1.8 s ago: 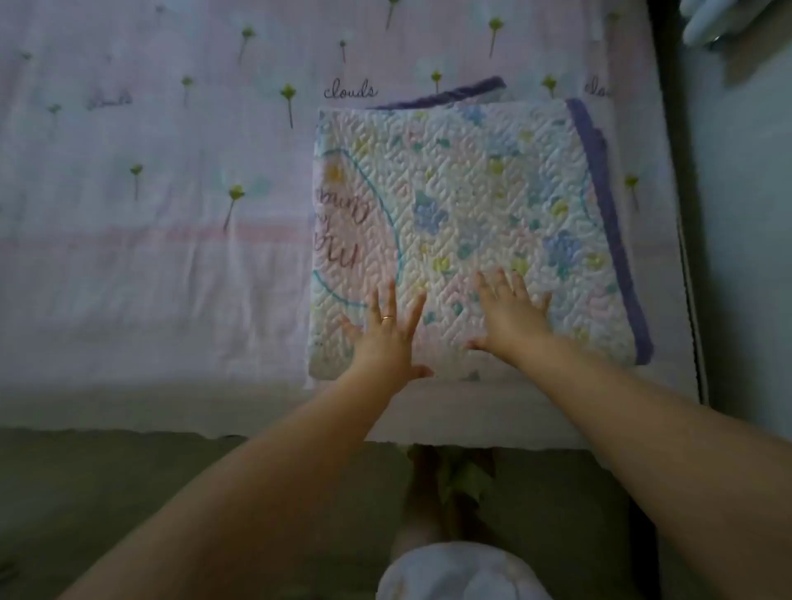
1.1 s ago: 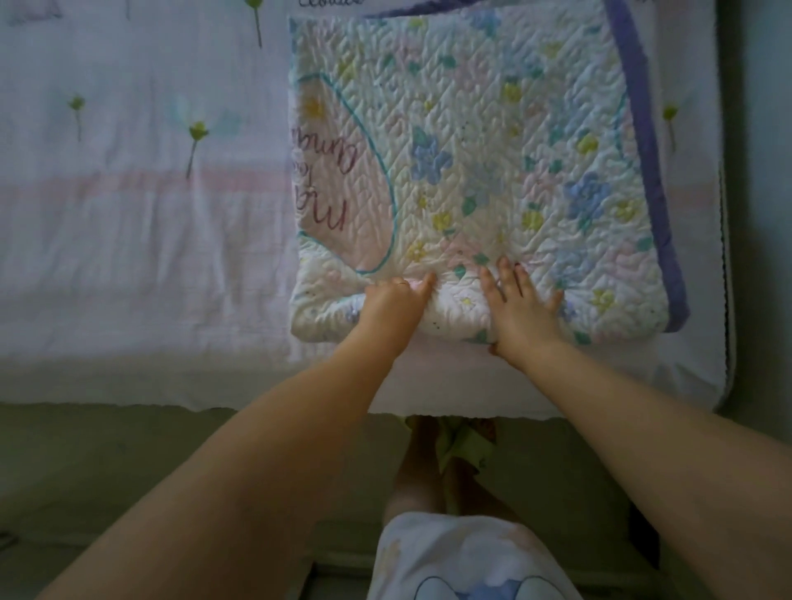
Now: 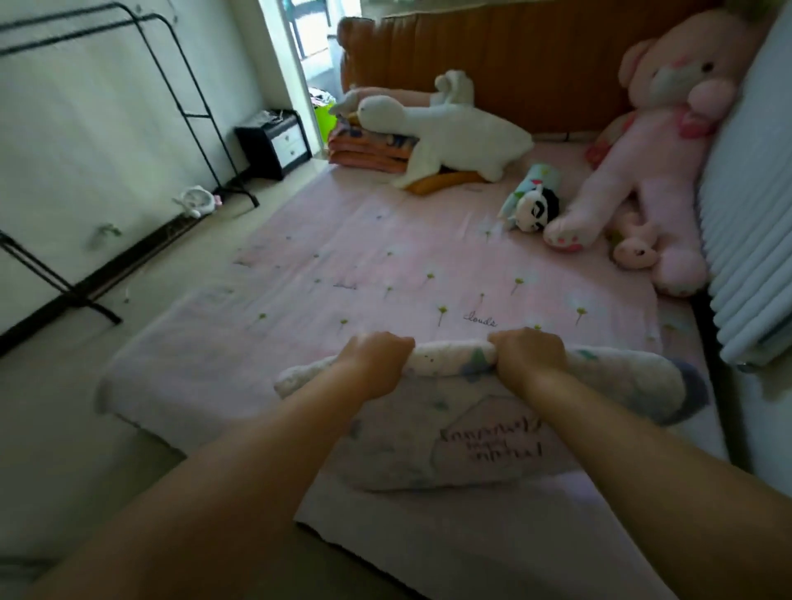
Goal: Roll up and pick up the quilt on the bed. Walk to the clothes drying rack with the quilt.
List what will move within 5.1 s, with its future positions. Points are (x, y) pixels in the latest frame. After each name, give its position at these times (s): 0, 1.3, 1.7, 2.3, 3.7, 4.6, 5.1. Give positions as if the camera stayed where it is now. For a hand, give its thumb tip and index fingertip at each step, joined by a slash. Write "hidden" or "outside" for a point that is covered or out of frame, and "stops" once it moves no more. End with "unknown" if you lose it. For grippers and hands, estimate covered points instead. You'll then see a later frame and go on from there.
floral and purple quilt: (483, 418) outside outside outside outside (21, 91) (12, 63)
left hand: (396, 362)/(404, 350) outside outside outside outside outside outside
right hand: (495, 349)/(492, 351) outside outside outside outside outside outside

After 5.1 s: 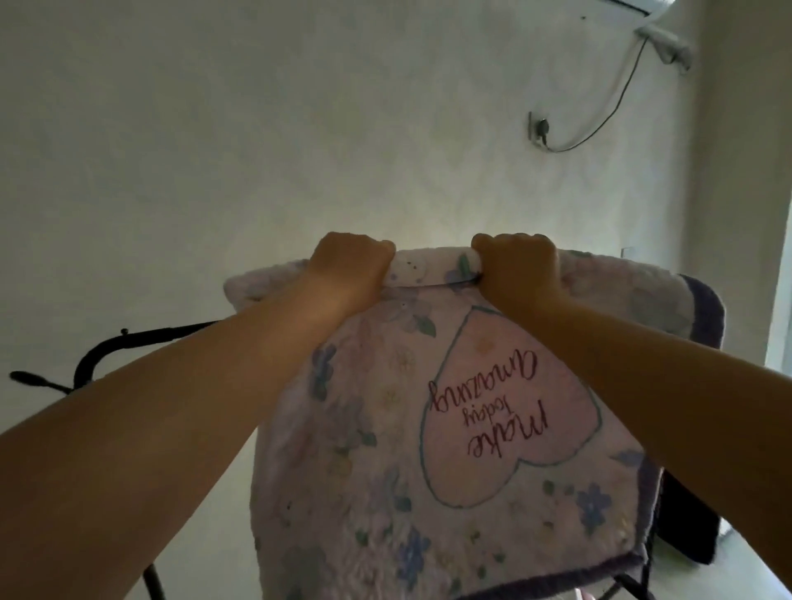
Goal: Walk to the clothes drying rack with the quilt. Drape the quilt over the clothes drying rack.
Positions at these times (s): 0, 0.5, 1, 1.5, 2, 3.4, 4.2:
floral and purple quilt: (460, 427) (461, 346) (479, 346) (472, 372) (486, 417) (494, 429) (514, 438)
left hand: (374, 269)/(377, 257) (362, 223)/(364, 209) (385, 255)/(385, 233) (448, 339)/(411, 322) (443, 343)/(408, 355) (405, 494)/(357, 502) (454, 517)/(404, 520)
right hand: (490, 264)/(491, 261) (455, 207)/(452, 204) (454, 233)/(449, 236) (430, 266)/(431, 267) (442, 335)/(441, 339) (450, 347)/(444, 335) (525, 448)/(526, 416)

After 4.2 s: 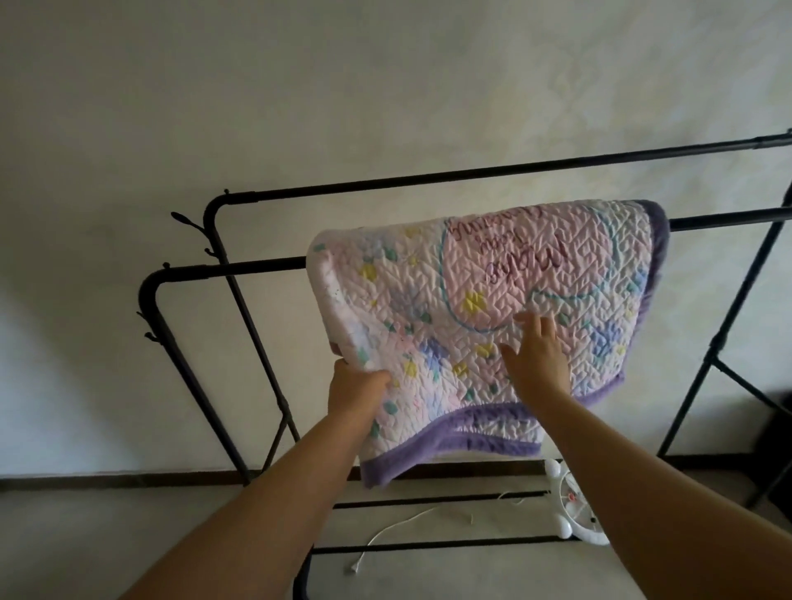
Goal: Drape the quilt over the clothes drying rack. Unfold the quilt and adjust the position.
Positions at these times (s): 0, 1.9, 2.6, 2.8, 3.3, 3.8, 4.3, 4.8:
floral and purple quilt: (485, 332) (477, 311) (476, 275) (476, 264) (473, 235) (479, 237) (483, 284) (476, 321)
left hand: (392, 373)/(359, 363) (450, 321)/(443, 335) (427, 247)/(438, 251) (414, 249)/(410, 265) (396, 226)/(391, 234) (409, 241)/(379, 226) (385, 254)/(382, 236) (379, 256)/(375, 231)
right hand: (499, 345)/(515, 317) (441, 396)/(472, 324) (494, 200)/(489, 181) (497, 170)/(487, 160) (480, 106)/(480, 98) (477, 114)/(474, 104) (453, 229)/(468, 210) (458, 243)/(468, 221)

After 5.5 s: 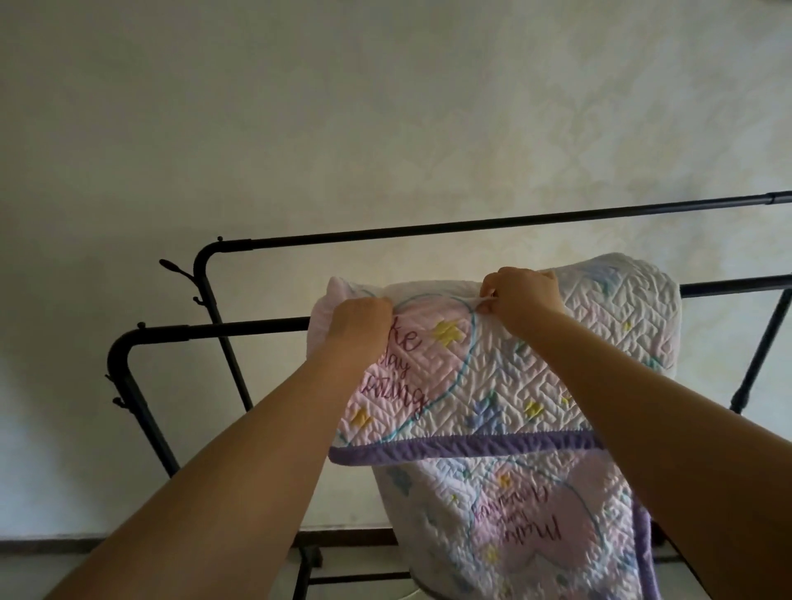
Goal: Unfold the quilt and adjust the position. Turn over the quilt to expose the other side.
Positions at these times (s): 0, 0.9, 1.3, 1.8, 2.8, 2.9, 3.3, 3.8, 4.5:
floral and purple quilt: (495, 414) (487, 469) (501, 476) (501, 476) (557, 407) (558, 406) (566, 406) (526, 406) (464, 406)
left hand: (381, 313)/(380, 314) (389, 444)/(392, 442) (444, 447)/(437, 379) (510, 413)/(496, 345) (634, 301)/(611, 317) (626, 306)/(613, 320) (590, 300)/(604, 278) (456, 282)/(455, 265) (442, 298)/(460, 271)
right hand: (481, 293)/(483, 291) (497, 398)/(500, 388) (504, 419)/(500, 357) (562, 392)/(565, 329) (650, 306)/(631, 314) (641, 304)/(637, 316) (649, 296)/(641, 302) (649, 290)/(650, 294) (481, 298)/(481, 295)

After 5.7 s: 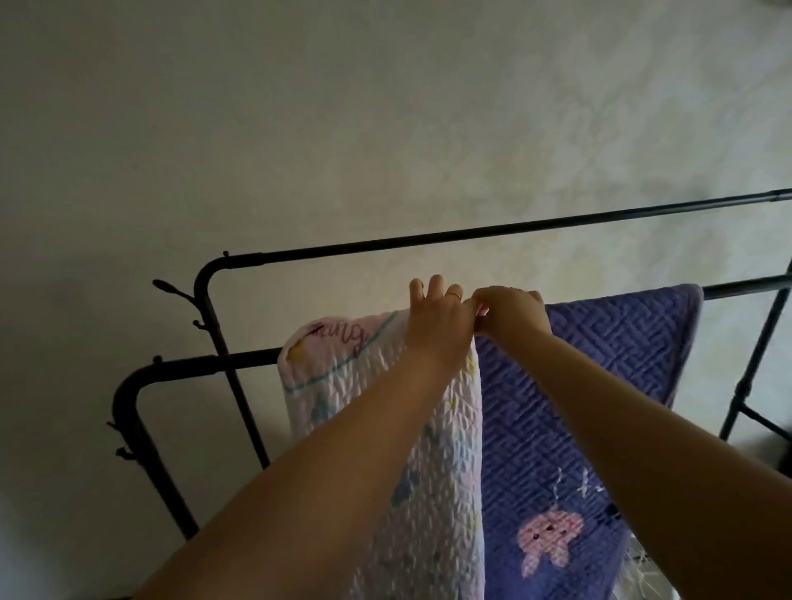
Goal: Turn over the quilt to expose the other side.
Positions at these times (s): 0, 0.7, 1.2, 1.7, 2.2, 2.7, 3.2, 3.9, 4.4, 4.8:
floral and purple quilt: (476, 439) (446, 449) (437, 462) (455, 456) (499, 446) (558, 438) (552, 445) (490, 453) (469, 455) (440, 461)
left hand: (462, 318)/(470, 307) (299, 318)/(296, 307) (304, 338)/(313, 324) (411, 331)/(386, 334) (383, 313)/(383, 323) (353, 310)/(353, 308) (399, 315)/(391, 305) (206, 344)/(210, 341) (198, 339)/(216, 328) (159, 358)/(166, 367)
right hand: (471, 315)/(470, 309) (530, 290)/(535, 286) (433, 312)/(437, 308) (419, 335)/(419, 325) (511, 296)/(516, 295) (547, 293)/(535, 287) (446, 335)/(432, 317) (556, 296)/(558, 288) (425, 330)/(424, 319) (402, 326)/(382, 305)

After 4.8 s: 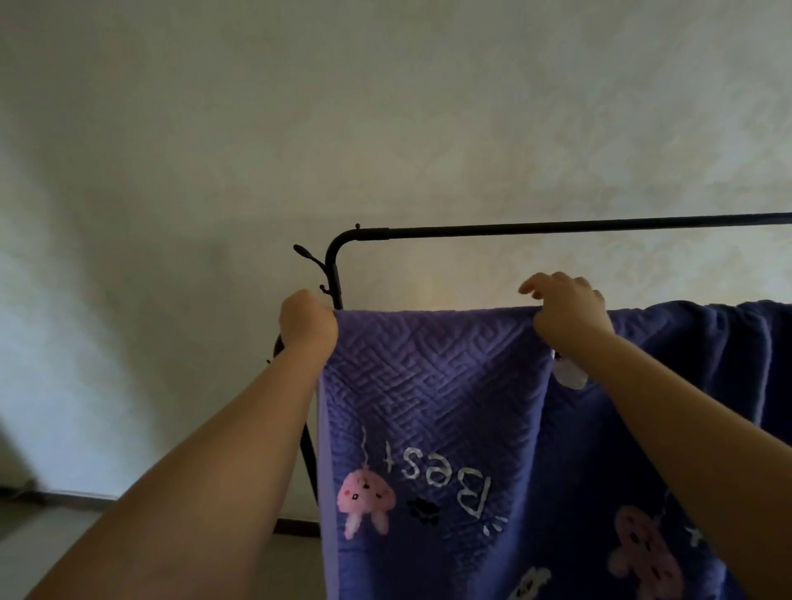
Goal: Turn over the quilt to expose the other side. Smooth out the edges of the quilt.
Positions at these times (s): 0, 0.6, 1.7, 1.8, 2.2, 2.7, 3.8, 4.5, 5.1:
floral and purple quilt: (569, 452) (522, 436) (577, 461) (579, 463) (595, 470) (616, 468) (703, 460) outside outside
left hand: (318, 310)/(320, 320) (298, 298)/(298, 301) (462, 313)/(463, 312) (457, 311)/(455, 315) (450, 310)/(449, 318) (591, 315)/(585, 299) (774, 331)/(772, 318) outside/(790, 302) outside
right hand: (544, 311)/(522, 288) (430, 295)/(428, 296) (545, 316)/(541, 311) (549, 315)/(546, 313) (608, 312)/(604, 315) (736, 325)/(722, 307) outside outside outside

